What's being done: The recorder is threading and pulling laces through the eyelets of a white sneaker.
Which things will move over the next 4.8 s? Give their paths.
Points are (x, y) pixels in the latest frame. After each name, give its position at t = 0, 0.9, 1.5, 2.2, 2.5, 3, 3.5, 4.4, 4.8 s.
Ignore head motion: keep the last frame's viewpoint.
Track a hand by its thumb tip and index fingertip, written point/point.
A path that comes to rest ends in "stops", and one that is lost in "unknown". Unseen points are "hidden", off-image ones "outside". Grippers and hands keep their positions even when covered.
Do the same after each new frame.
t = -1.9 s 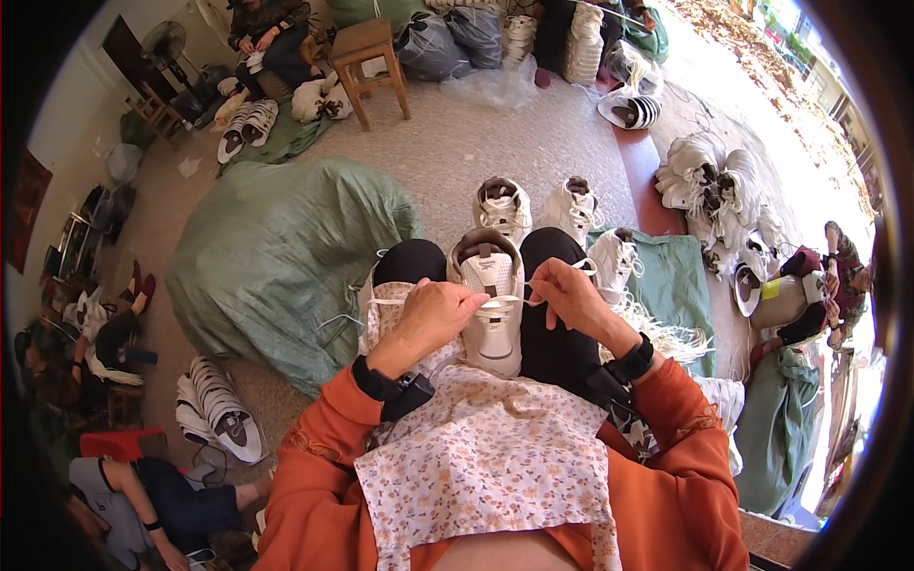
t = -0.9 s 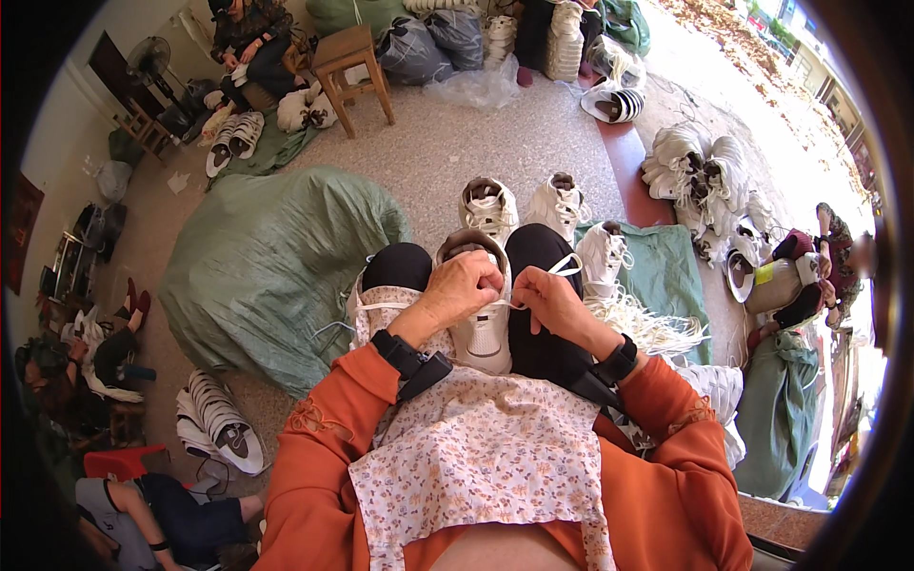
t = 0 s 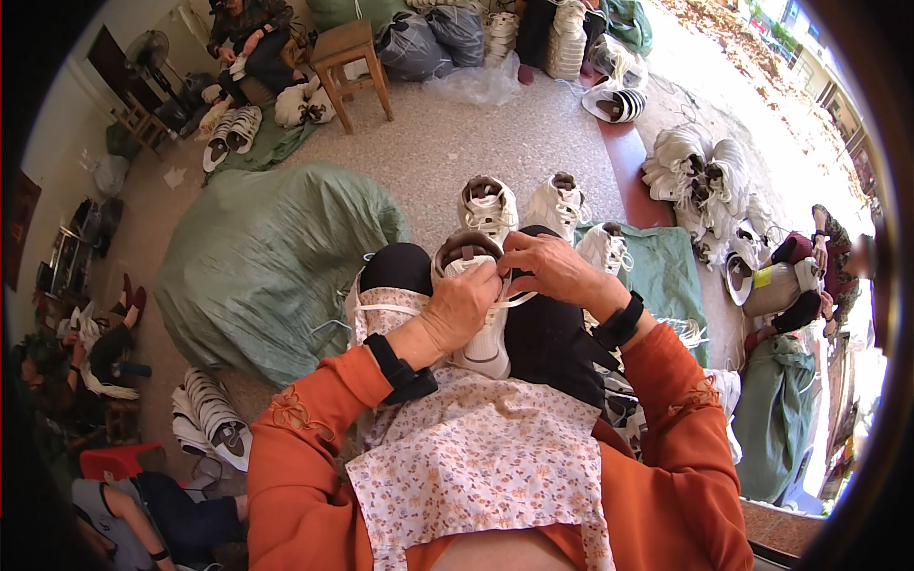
white flat shoelace: (508, 301) (437, 269) (477, 311) (436, 305) (433, 306) (431, 316) (433, 307) (455, 311) (453, 310)
left hand: (495, 292)/(497, 288) (299, 205)/(294, 204) (462, 342)/(461, 349) (238, 308)/(252, 288) (226, 331)/(238, 313) (164, 365)/(168, 347) (190, 284)/(192, 260) (448, 305)/(443, 302) (443, 304)/(438, 307)
right hand: (512, 293)/(506, 272) (522, 276)/(509, 261) (527, 277)/(519, 270) (482, 274)/(488, 267) (477, 246)/(486, 243) (578, 237)/(568, 217) (619, 286)/(617, 286) (464, 307)/(473, 304) (463, 309)/(471, 310)

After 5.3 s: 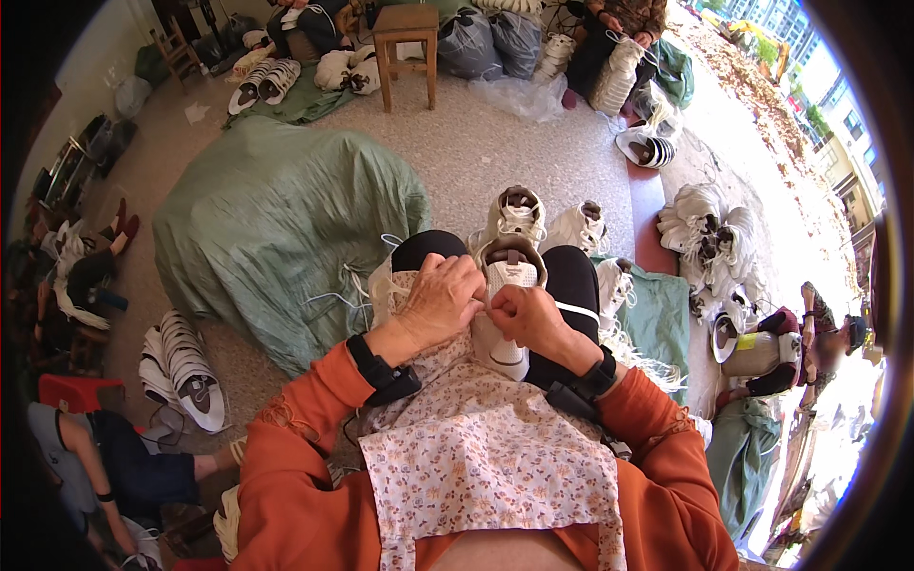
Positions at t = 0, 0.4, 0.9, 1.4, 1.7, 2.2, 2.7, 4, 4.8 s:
white flat shoelace: (486, 310) (490, 315) (526, 306) (529, 306) (548, 282) (575, 290) (511, 327) (505, 306) (508, 313)
left hand: (480, 305)/(482, 291) (478, 304)/(484, 288) (492, 320)/(485, 303) (492, 325)/(486, 313) (486, 333)/(485, 319) (508, 314)/(516, 286) (383, 412)/(398, 425) (458, 302)/(463, 296) (488, 287)/(487, 289)
right hand: (491, 314)/(497, 314) (518, 292)/(518, 287) (560, 247)/(558, 244) (593, 223)/(591, 232) (726, 222)/(725, 225) (833, 251)/(819, 265) (731, 281)/(701, 296) (645, 291)/(641, 285) (526, 302)/(529, 300)

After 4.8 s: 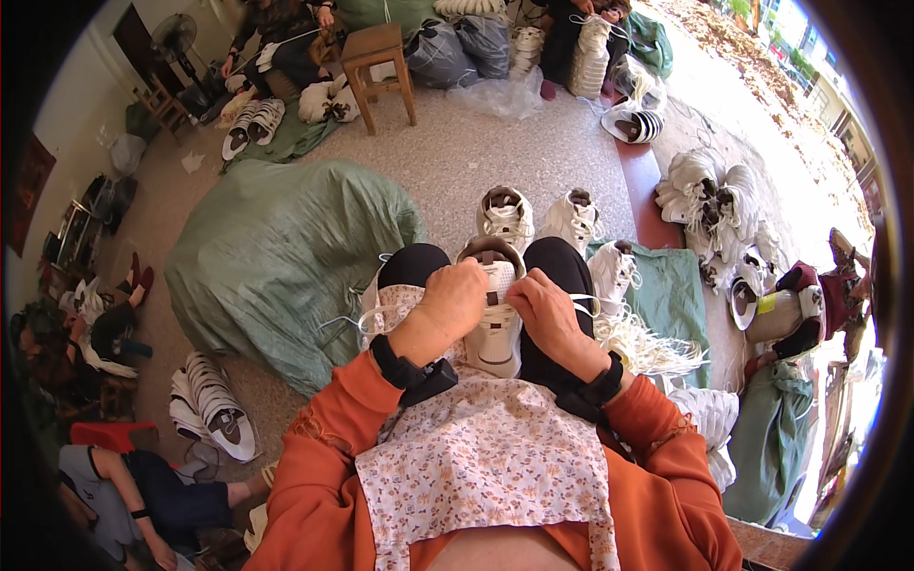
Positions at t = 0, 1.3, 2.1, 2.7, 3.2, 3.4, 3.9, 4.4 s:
white flat shoelace: (496, 313) (495, 311) (496, 310) (495, 306) (496, 309) (496, 311) (507, 290) (481, 301)
left hand: (473, 291)/(472, 292) (481, 303)/(482, 298) (482, 304)/(481, 295) (479, 302)/(481, 292) (485, 303)/(485, 297) (485, 302)/(485, 295) (329, 262)/(326, 259) (254, 361)/(257, 347)
right hand: (511, 300)/(515, 297) (513, 300)/(512, 298) (515, 303)/(512, 300) (512, 304)/(513, 291) (516, 306)/(511, 300) (516, 308)/(511, 301) (710, 203)/(710, 199) (627, 276)/(623, 276)

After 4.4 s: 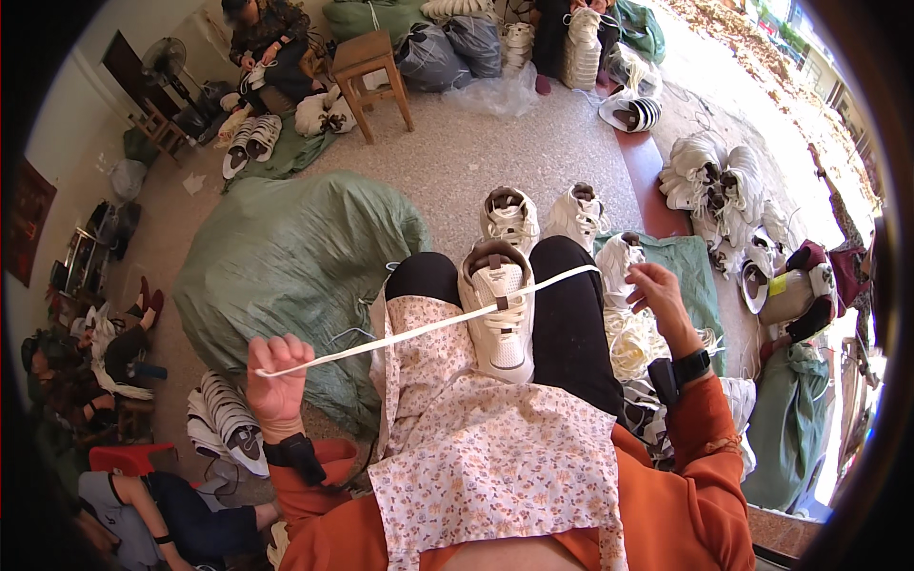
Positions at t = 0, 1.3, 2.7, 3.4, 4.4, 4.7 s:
left hand: (265, 382)/(267, 369) (493, 310)/(490, 305) (504, 469)/(576, 429) (510, 472)/(577, 428) (521, 470)/(576, 434) (499, 418)/(542, 396)
right hand: (636, 270)/(632, 270) (532, 307)/(522, 298) (502, 415)/(499, 402) (501, 430)/(492, 416) (494, 433)/(487, 411) (529, 369)/(531, 372)

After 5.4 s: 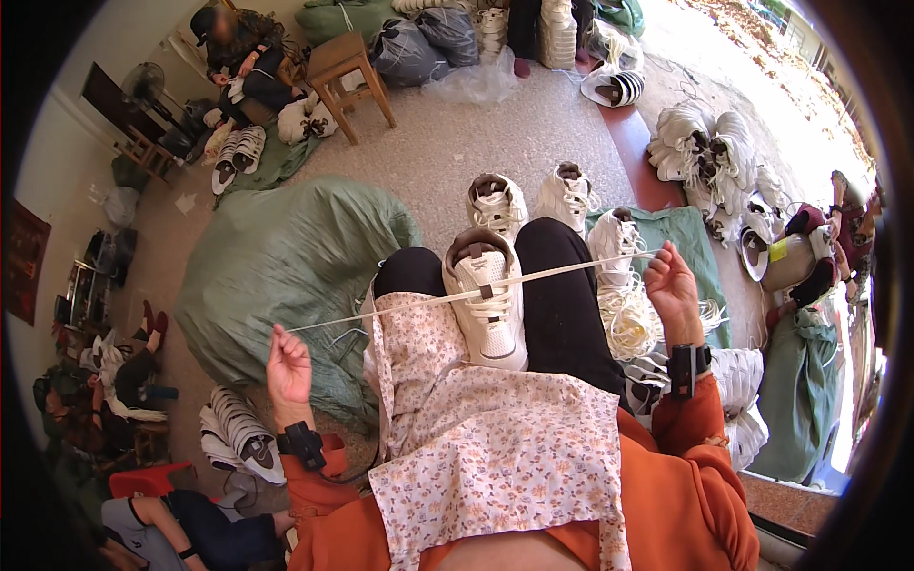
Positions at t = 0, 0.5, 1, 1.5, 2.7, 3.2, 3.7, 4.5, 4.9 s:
white flat shoelace: (487, 291) (511, 287) (510, 285) (513, 295) (521, 292) (483, 277) (466, 274) (507, 278) (493, 284)
left hand: (271, 333)/(277, 323) (315, 319)/(303, 304) (501, 277)/(502, 268) (507, 287)/(507, 278) (494, 277)/(492, 275) (409, 210)/(403, 211) (376, 225)/(361, 205) (495, 272)/(486, 263) (474, 242)/(463, 248)
right hand: (672, 245)/(665, 242) (691, 277)/(686, 277) (535, 284)/(532, 283) (529, 283)/(528, 287) (512, 285)/(509, 265) (511, 278)/(505, 260) (517, 275)/(505, 255) (540, 269)/(539, 274) (531, 261)/(523, 268)

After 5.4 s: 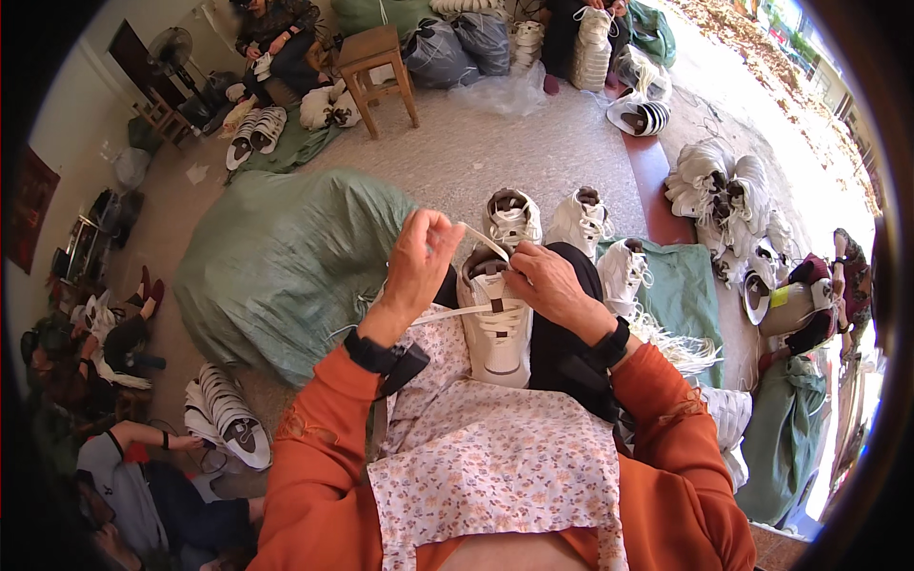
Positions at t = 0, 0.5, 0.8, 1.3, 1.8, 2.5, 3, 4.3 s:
white flat shoelace: (488, 304) (485, 304) (482, 307) (480, 310) (481, 312) (478, 316) (483, 315) (529, 278)
left hand: (459, 236)/(451, 234) (420, 291)/(440, 292) (293, 300)/(307, 292) (317, 304)/(335, 300) (464, 308)/(461, 315) (467, 316)/(472, 287) (477, 314)/(472, 290) (498, 273)/(502, 269)
right hand: (506, 276)/(519, 277) (511, 259)/(517, 262) (651, 248)/(632, 259) (671, 306)/(669, 313) (488, 314)/(486, 308) (503, 293)/(501, 288) (497, 288)/(492, 284) (661, 201)/(649, 191)

